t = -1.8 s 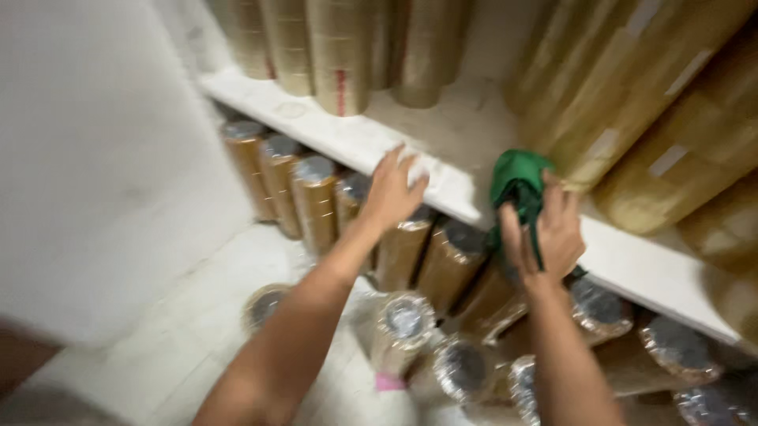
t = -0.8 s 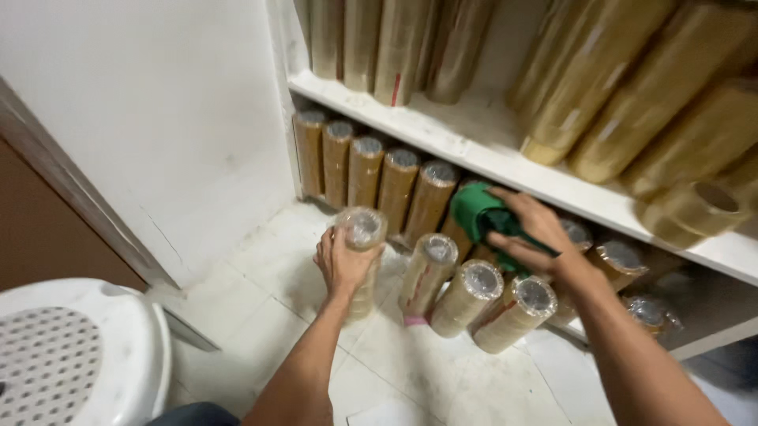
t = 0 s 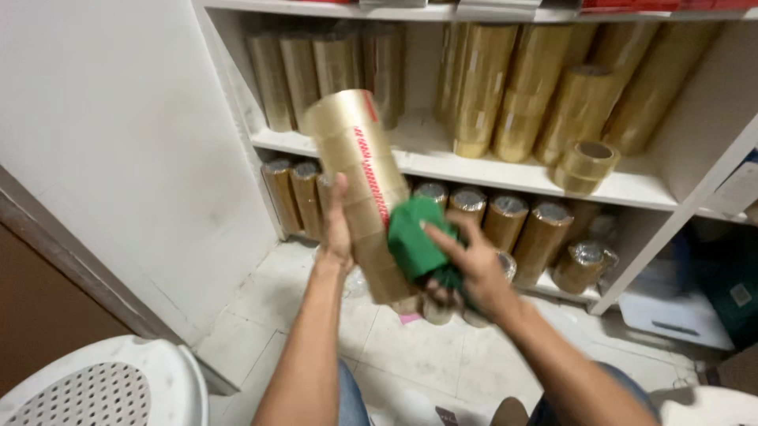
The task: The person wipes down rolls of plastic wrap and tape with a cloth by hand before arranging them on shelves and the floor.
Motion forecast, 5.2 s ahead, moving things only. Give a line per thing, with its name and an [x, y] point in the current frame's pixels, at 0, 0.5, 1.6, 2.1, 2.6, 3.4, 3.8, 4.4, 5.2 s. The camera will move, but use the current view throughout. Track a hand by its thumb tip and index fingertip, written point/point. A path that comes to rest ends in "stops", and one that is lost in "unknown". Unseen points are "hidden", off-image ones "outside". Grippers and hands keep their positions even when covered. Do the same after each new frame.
green cloth: [420, 243] [445, 230] [434, 135] [421, 140] [430, 84] [441, 93] [426, 176] [418, 114] [435, 94]
wrapped stack of clear tape rolls: [365, 195] [372, 194] [423, 262] [419, 219] [436, 218] [419, 218] [376, 214] [401, 214] [392, 204]
left hand: [357, 159]/[358, 169] [337, 186]/[378, 173] [396, 188]/[428, 179] [375, 190]/[404, 185] [400, 186]/[440, 187] [383, 183]/[429, 182] [369, 183]/[381, 173] [370, 189]/[400, 191] [357, 187]/[407, 185]
right hand: [438, 271]/[426, 235] [458, 277]/[459, 232] [441, 180]/[437, 127] [435, 172]/[435, 119] [430, 108]/[445, 54] [440, 118]/[459, 74] [431, 206]/[433, 165] [418, 133]/[429, 112] [432, 113]/[438, 95]

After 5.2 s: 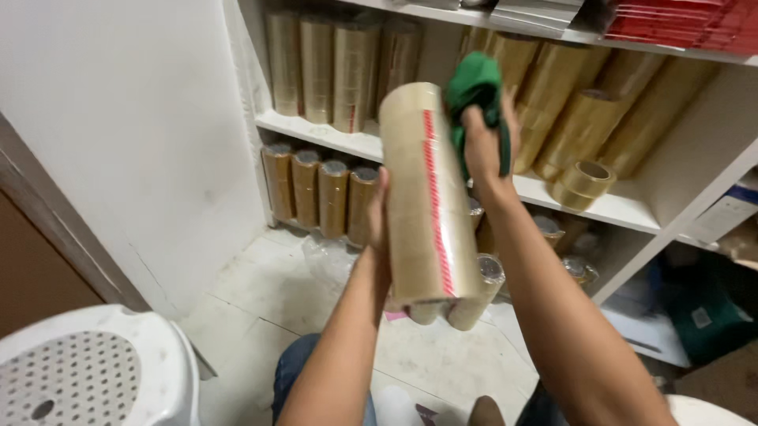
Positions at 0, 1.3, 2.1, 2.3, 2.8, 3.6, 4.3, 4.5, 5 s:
green cloth: [475, 95] [485, 268] [505, 247] [516, 246] [548, 248] [523, 240] [462, 164] stops
wrapped stack of clear tape rolls: [428, 195] [401, 199] [474, 231] [488, 232] [575, 229] [530, 152] [421, 75] [405, 70] [406, 69]
left hand: [388, 176]/[434, 180] [363, 174]/[400, 165] [439, 187]/[465, 192] [441, 181]/[453, 196] [503, 233]/[491, 237] [469, 229]/[457, 230] [415, 127]/[369, 106] [407, 110]/[355, 94] [406, 105]/[367, 82]
right hand: [470, 113]/[476, 97] [496, 276]/[488, 268] [505, 262]/[505, 261] [510, 263]/[509, 258] [551, 260]/[550, 247] [532, 252]/[533, 239] [462, 174]/[471, 154] [455, 184]/[466, 160] [453, 184]/[466, 160]

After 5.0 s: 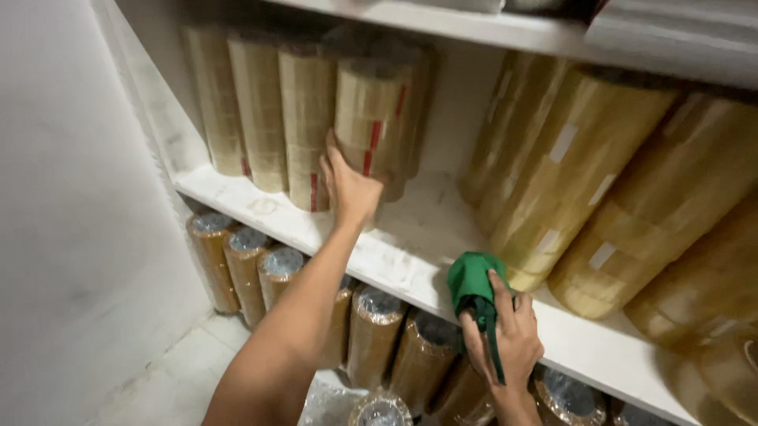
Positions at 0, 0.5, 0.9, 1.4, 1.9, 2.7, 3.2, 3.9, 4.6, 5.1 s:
green cloth: [475, 288] [473, 287] [472, 284] [479, 313] [504, 400] outside outside outside outside [501, 361]
wrapped stack of clear tape rolls: [367, 136] [375, 154] [245, 250] stops
wrapped stack of clear tape rolls: [380, 414] [380, 414] [380, 414] [380, 414] outside outside outside outside outside outside
left hand: [394, 178]/[330, 138] [391, 244]/[351, 210] [393, 251]/[357, 211] outside/[375, 407] outside unknown
right hand: [467, 322]/[493, 281] [464, 321]/[491, 281] [465, 320]/[491, 280] [474, 349]/[495, 301] outside/[516, 375] unknown

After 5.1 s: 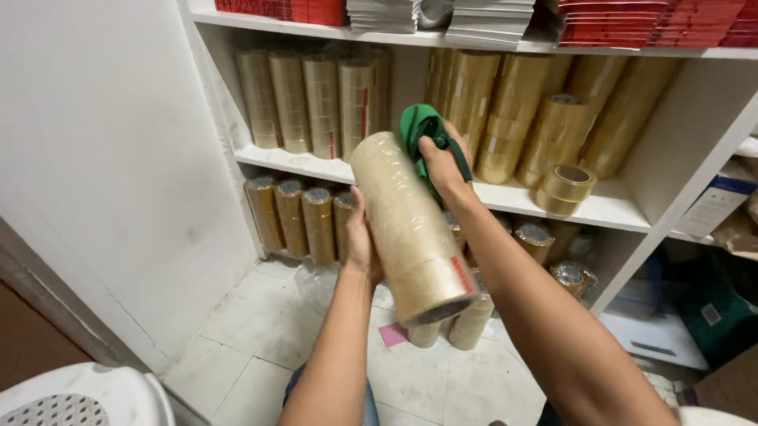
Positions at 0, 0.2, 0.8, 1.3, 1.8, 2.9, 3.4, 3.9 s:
green cloth: [422, 133] [426, 137] [431, 197] [450, 168] [457, 213] [491, 130] [477, 266] [503, 222]
wrapped stack of clear tape rolls: [410, 228] [410, 231] [390, 224] [415, 226] [407, 236] [456, 238] [404, 220] [450, 229]
left hand: [362, 189]/[395, 184] [375, 190]/[403, 191] [362, 196]/[376, 197] [370, 199]/[399, 199] [380, 202]/[415, 205] [428, 217]/[453, 224] [375, 203]/[395, 194] [425, 201]/[438, 210]
right hand: [417, 142]/[427, 126] [424, 150]/[434, 136] [446, 220]/[449, 199] [434, 183]/[447, 171] [468, 237]/[476, 210] [483, 137]/[491, 130] [470, 270]/[471, 264] [505, 231]/[498, 233]

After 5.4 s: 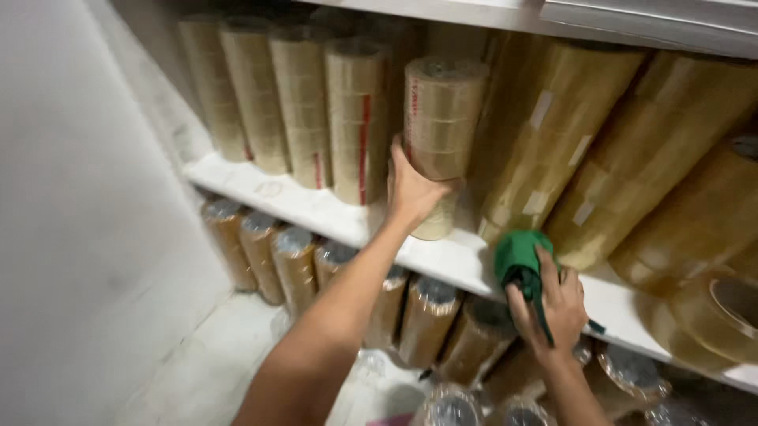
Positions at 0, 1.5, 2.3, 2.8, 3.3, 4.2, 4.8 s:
green cloth: [521, 263] [522, 267] [522, 266] [525, 301] [536, 422] outside outside
wrapped stack of clear tape rolls: [437, 148] [447, 106] [446, 108] [391, 163] stops
wrapped stack of clear tape rolls: [448, 411] [448, 411] [448, 411] [448, 411] [439, 392] [338, 289] [408, 295]
left hand: [460, 191]/[395, 142] [457, 185]/[442, 151] [458, 185]/[436, 159] [456, 377]/[441, 341] outside outside/[287, 364] outside/[329, 378]
right hand: [511, 295]/[538, 256] [511, 299]/[543, 262] [512, 296]/[540, 259] [522, 340]/[543, 293] outside/[549, 392] outside outside

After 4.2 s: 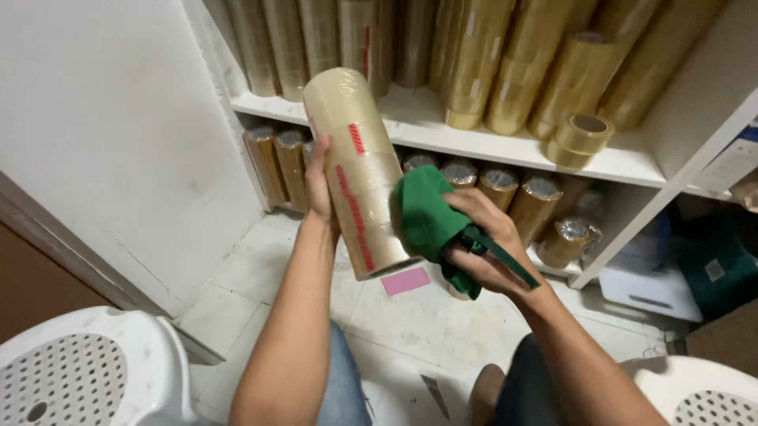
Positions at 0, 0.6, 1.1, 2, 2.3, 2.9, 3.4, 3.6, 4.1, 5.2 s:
green cloth: [432, 219] [426, 114] [453, 56] [469, 81] [459, 83] [460, 32] [443, 188] [439, 42] [465, 180] [432, 62]
wrapped stack of clear tape rolls: [359, 174] [399, 172] [432, 181] [423, 182] [438, 197] [444, 183] [380, 172] [421, 179] [373, 163] [424, 173]
left hand: [333, 141]/[364, 137] [353, 139]/[386, 133] [372, 143]/[429, 147] [377, 144]/[404, 150] [424, 159]/[435, 161] [400, 156]/[435, 160] [339, 144]/[380, 129] [373, 139]/[405, 129] [334, 140]/[378, 124] [376, 148]/[414, 140]
right hand: [447, 247]/[443, 200] [426, 136]/[436, 116] [448, 68]/[461, 35] [464, 100]/[483, 74] [452, 112]/[470, 75] [456, 59]/[471, 12] [467, 207]/[444, 158] [442, 78]/[449, 22] [464, 203]/[462, 172] [411, 77]/[425, 55]

